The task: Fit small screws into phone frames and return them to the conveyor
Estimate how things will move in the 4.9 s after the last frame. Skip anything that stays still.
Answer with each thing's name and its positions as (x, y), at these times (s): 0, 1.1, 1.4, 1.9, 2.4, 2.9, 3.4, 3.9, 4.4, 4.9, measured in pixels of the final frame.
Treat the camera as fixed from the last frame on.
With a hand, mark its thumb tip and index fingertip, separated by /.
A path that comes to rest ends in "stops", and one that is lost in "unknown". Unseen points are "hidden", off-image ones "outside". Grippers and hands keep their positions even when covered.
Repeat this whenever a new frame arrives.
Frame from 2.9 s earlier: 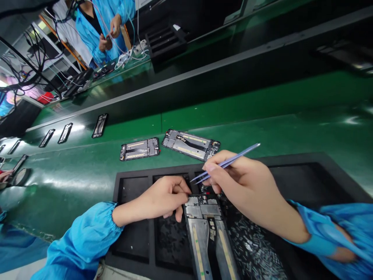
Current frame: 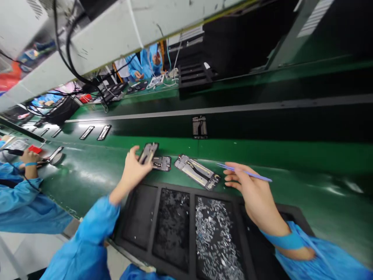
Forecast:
blue tweezers: (245, 172) (236, 213) (234, 212) (241, 212) (240, 211) (255, 219) (256, 217) (253, 215) (225, 210) (223, 213)
phone frame: (147, 155) (202, 249) (202, 249) (202, 250) (202, 250) (204, 245) (201, 246) (199, 251) (205, 249) (207, 248)
left hand: (151, 164)/(142, 149) (210, 240)/(208, 220) (212, 238)/(209, 220) (212, 236)/(209, 220) (213, 231)/(208, 219) (212, 215)/(209, 217) (207, 257)/(218, 256) (204, 268)/(219, 262) (207, 269)/(220, 261) (210, 270)/(221, 263)
right hand: (234, 166)/(226, 168) (222, 207)/(228, 213) (219, 207)/(228, 215) (223, 206)/(233, 213) (227, 205)/(234, 211) (238, 217)/(235, 219) (234, 217)/(234, 219) (231, 210)/(232, 218) (204, 210)/(201, 214) (205, 212)/(198, 211)

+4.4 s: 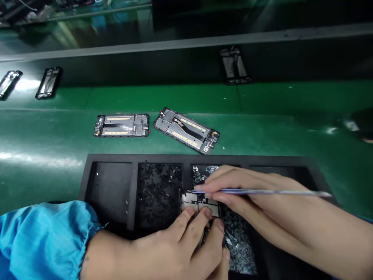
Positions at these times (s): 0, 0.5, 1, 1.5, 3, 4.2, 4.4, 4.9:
blue tweezers: (259, 192) (251, 194) (262, 219) (210, 163) (239, 167) (245, 161) (254, 143) (232, 144)
phone frame: (202, 237) (205, 236) (205, 235) (204, 232) hidden (211, 231) (210, 231) (216, 240)
left hand: (209, 267)/(226, 251) (214, 271)/(227, 254) (213, 266)/(227, 251) (212, 250)/(225, 235) unknown
right hand: (214, 196)/(204, 199) (211, 195)/(196, 193) (218, 211)/(195, 202) (184, 169)/(180, 167) (201, 178)/(199, 185) (212, 165)/(220, 185) (220, 147)/(220, 168) (212, 146)/(213, 164)

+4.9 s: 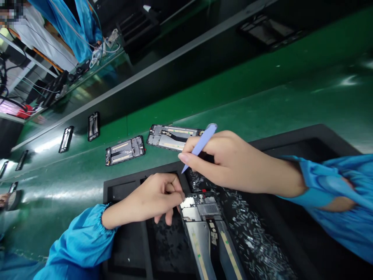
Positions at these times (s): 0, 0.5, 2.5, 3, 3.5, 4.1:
blue tweezers: (199, 148) (203, 140) (255, 87) (255, 192) (257, 187) (255, 183)
phone frame: (209, 240) (224, 275) (171, 69) stops
phone frame: (93, 126) (93, 126) (107, 134) (205, 256) (205, 251) (205, 244)
left hand: (183, 198)/(179, 198) outside/(197, 242) (113, 143)/(89, 132) (211, 263)/(162, 222) (209, 213)/(203, 195) (210, 208)/(203, 194)
right hand: (181, 155)/(193, 168) (186, 145)/(197, 161) (221, 84)/(209, 109) (222, 187)/(230, 192) (225, 184)/(223, 178) (221, 176)/(220, 180)

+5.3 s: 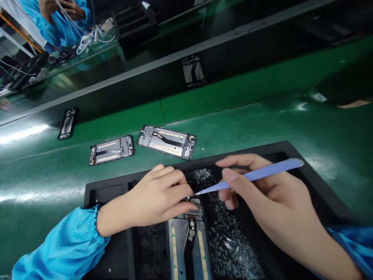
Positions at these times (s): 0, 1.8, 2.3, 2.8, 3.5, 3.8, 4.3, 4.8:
blue tweezers: (248, 177) hidden hidden hidden hidden (184, 174) (180, 180) (177, 179)
phone frame: (189, 244) hidden hidden (204, 239) (200, 238) (209, 232) (223, 234) (215, 233)

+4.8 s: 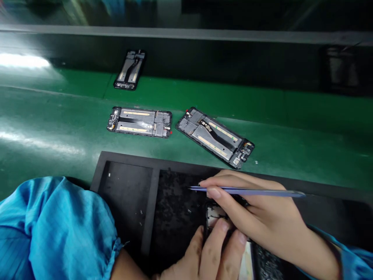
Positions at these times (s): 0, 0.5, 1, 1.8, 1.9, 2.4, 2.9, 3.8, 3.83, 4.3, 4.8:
blue tweezers: (248, 191) (315, 202) (284, 197) (268, 193) (270, 192) (273, 190) (291, 173) (295, 162) (295, 162) (359, 159) hidden
phone frame: (230, 247) (222, 249) (232, 262) (232, 258) (230, 258) (226, 256) (228, 254) outside outside outside (206, 175)
left hand: outside/(235, 252) outside/(244, 261) (203, 197)/(197, 212) (207, 205)/(198, 220) (207, 206)/(199, 218) (201, 204)/(201, 212) (203, 207)/(201, 209) (211, 213)/(200, 211) (210, 213)/(200, 211) (196, 217)/(179, 192) unknown
right hand: (210, 189)/(204, 191) (242, 203)/(228, 204) (257, 205)/(244, 217) (250, 201)/(241, 217) (253, 200)/(247, 218) (261, 195)/(257, 219) (273, 177)/(248, 194) (281, 167)/(259, 186) (281, 166)/(259, 186) (361, 161)/(280, 172) unknown

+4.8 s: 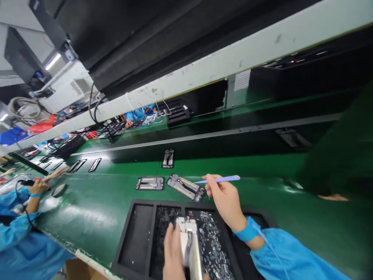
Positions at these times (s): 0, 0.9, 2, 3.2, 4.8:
blue tweezers: (218, 180) (223, 176) (207, 215) (210, 234) (197, 216)
phone frame: (184, 207) (175, 161) stops
phone frame: (168, 159) (173, 152) (189, 265) (189, 246) (205, 279)
right hand: (207, 175)/(203, 182) (213, 169)/(208, 175) (195, 209)/(198, 222) (224, 253)/(204, 248) (189, 221)/(185, 221)

